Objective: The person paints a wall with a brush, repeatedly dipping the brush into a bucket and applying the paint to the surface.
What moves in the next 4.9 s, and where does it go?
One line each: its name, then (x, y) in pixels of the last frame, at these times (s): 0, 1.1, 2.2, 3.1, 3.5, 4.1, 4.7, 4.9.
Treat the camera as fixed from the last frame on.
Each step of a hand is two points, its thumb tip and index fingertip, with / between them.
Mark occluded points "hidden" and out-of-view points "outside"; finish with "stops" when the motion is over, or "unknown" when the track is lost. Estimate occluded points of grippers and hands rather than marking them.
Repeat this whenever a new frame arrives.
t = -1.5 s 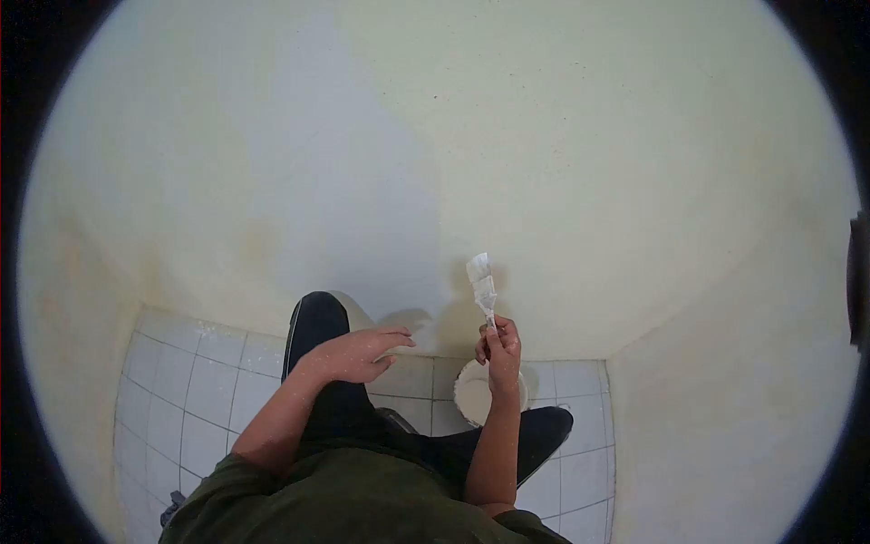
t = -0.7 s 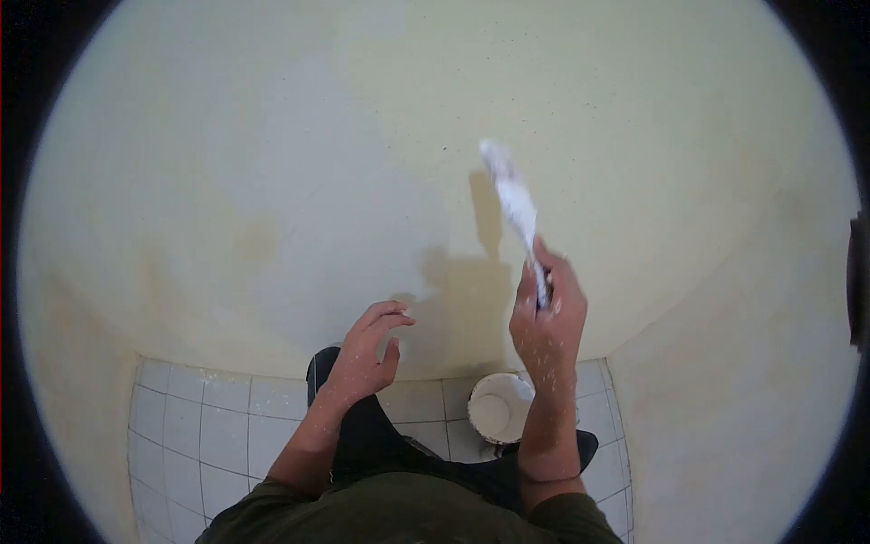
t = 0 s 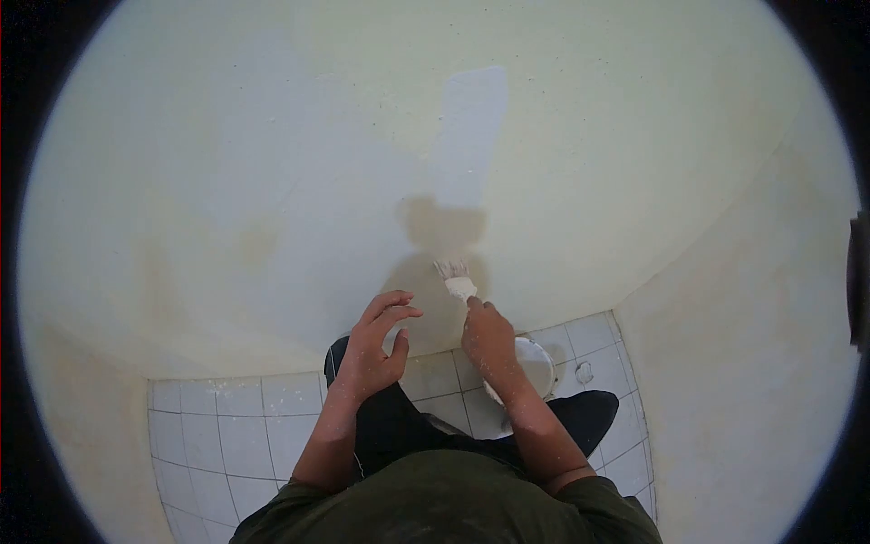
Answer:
white paint-covered brush: (461, 286) (470, 293) (450, 224) (545, 36) (477, 242) (469, 319) (474, 298) (473, 271)
left hand: (402, 333)/(418, 314) (433, 344)/(449, 327) (429, 346)/(445, 329) (461, 349)/(479, 333) (476, 349)/(492, 338) (502, 352)/(520, 345) (439, 318)/(452, 314) (418, 313)/(428, 307)
right hand: (470, 317)/(472, 305) (479, 316)/(479, 309) (460, 282)/(458, 257) (568, 96)/(564, 77) (488, 287)/(488, 265) (478, 338)/(480, 335) (478, 309)/(478, 316) (484, 287)/(481, 297)

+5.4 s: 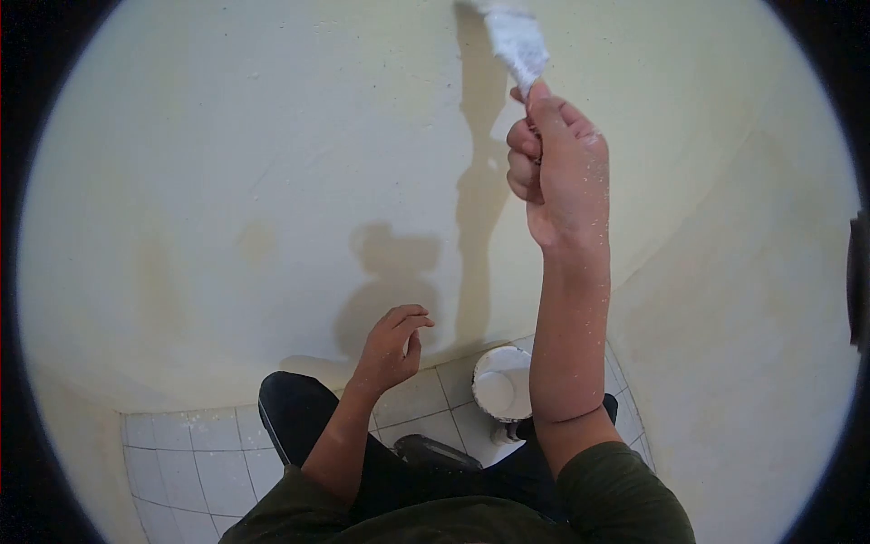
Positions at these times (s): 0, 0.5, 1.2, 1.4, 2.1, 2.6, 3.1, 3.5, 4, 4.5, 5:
white paint-covered brush: (518, 48) (458, 255) (480, 253) (494, 167) (439, 218) (431, 303) (452, 31) (421, 222) (449, 299) (541, 89) (464, 274)
left hand: (414, 333)/(428, 324) (417, 332)/(431, 324) (421, 334)/(435, 328) (421, 338)/(437, 330) (390, 332)/(407, 315) (386, 334)/(400, 316) (388, 331)/(401, 314) (383, 331)/(393, 312) (391, 334)/(407, 314) (401, 334)/(419, 316) (402, 336)/(420, 318)
right hand: (541, 83)/(514, 103) (467, 281)/(454, 303) (492, 268)/(482, 291) (512, 196)/(496, 227) (445, 251)/(430, 284) (437, 317)/(429, 337) (464, 65)/(432, 107) (429, 257)/(417, 293) (458, 309)/(444, 329) (552, 130)/(510, 168) (467, 294)/(454, 323)

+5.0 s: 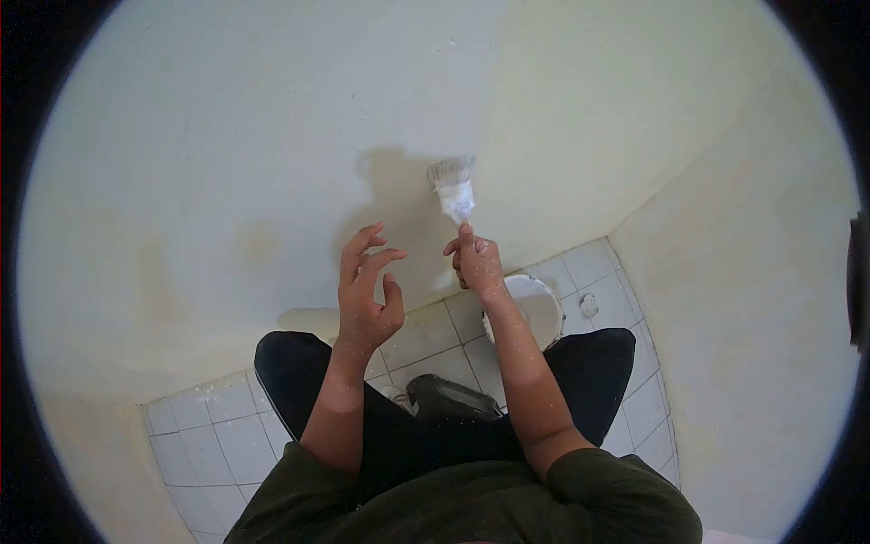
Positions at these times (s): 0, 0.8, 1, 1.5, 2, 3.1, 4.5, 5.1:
white paint-covered brush: (457, 199) (454, 277) (458, 272) (470, 208) (472, 104) (465, 145) outside (458, 250)
left hand: (383, 278)/(401, 255) (395, 266)/(413, 244) (400, 267)/(415, 247) (394, 276)/(410, 255) (384, 276)/(402, 254) stops
right hand: (462, 222)/(450, 256) (459, 285)/(451, 303) (463, 280)/(454, 296) (483, 228)/(469, 250) (492, 133)/(470, 168) (481, 189)/(486, 176) outside (469, 264)/(471, 262)

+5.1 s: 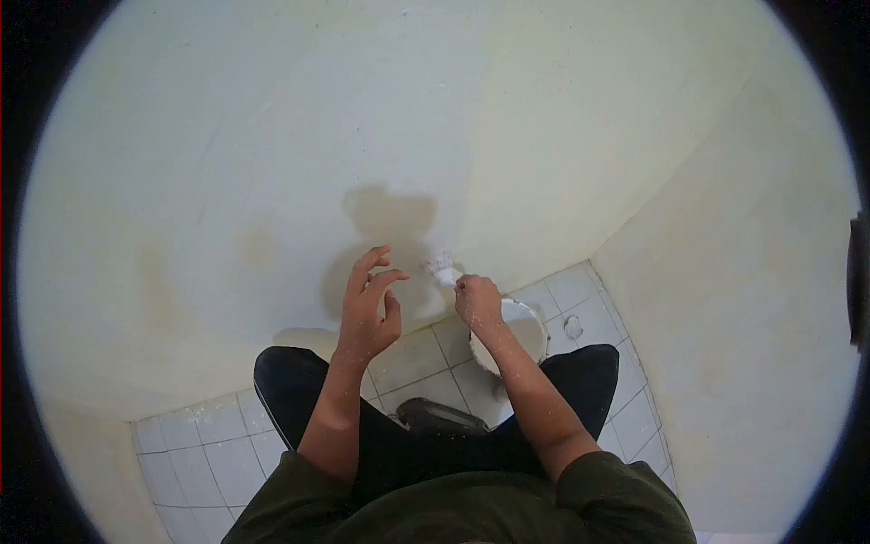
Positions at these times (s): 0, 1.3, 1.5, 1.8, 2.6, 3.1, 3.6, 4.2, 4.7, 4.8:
white paint-covered brush: (447, 275) outside outside (431, 166) outside outside (429, 272) (504, 328) (504, 336) (508, 338)
left hand: (385, 296)/(404, 279) (373, 287)/(373, 247) (369, 289)/(365, 244) (376, 291)/(375, 246) (369, 291)/(367, 251) (372, 298)/(372, 257) (382, 296)/(384, 255) (458, 365)/(471, 339) (494, 393)/(504, 371) (489, 392)/(499, 370)
right hand: (458, 288)/(460, 286) outside (476, 4)/(489, 15) (450, 212)/(457, 210) (443, 15)/outside (391, 36)/(392, 27) (450, 288)/(448, 284) (508, 336)/(508, 339) (502, 341)/(502, 342) (506, 344)/(506, 345)

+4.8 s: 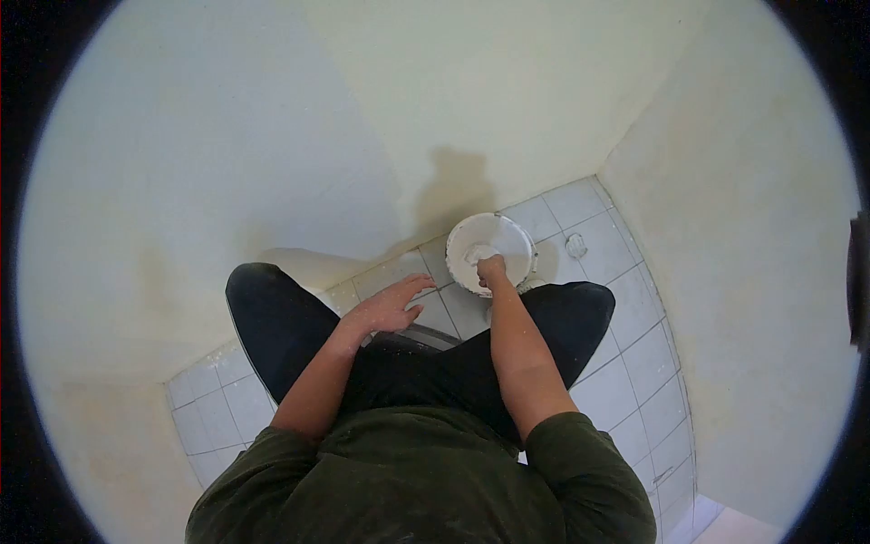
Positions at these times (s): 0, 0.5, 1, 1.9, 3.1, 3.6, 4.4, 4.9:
white paint-covered brush: (481, 254) (486, 260) (480, 261) (468, 272) (468, 268) (431, 222) (400, 157) (419, 224)
right hand: (480, 261)/(480, 263) (487, 263)/(486, 266) (482, 268)/(484, 270) (468, 275)/(466, 279) (474, 276)/(481, 277) (435, 236)/(437, 244) (408, 171)/(406, 192) (421, 232)/(417, 247)

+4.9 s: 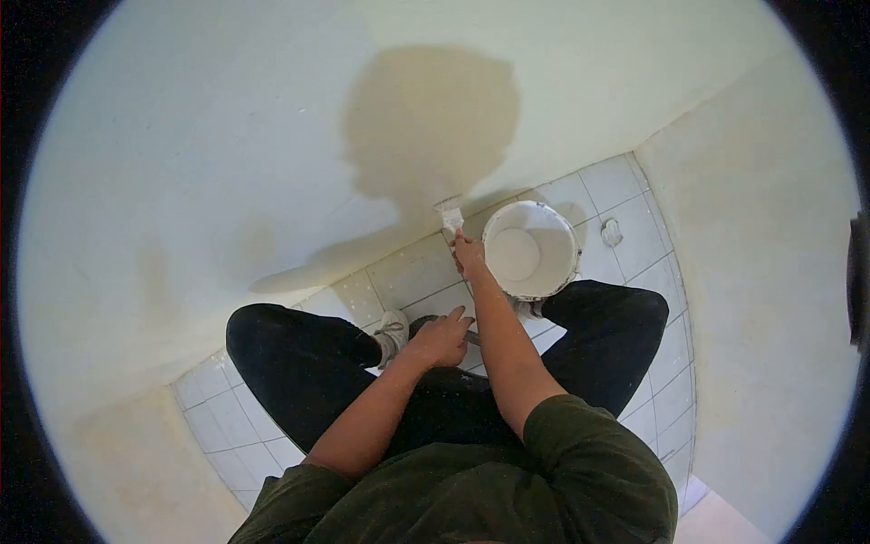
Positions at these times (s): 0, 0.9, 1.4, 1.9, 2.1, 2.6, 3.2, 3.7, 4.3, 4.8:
white paint-covered brush: (453, 219) (466, 138) (438, 178) (444, 216) (448, 230) (448, 219) (449, 193) (424, 96) (405, 58) (447, 151)
right hand: (456, 229)/(450, 247) (490, 171)/(485, 206) (445, 198)/(443, 219) (449, 230)/(446, 249) (451, 239)/(448, 256) (451, 226)/(451, 246) (466, 203)/(463, 226) (466, 123)/(453, 168) (426, 100)/(419, 153) (456, 172)/(451, 202)

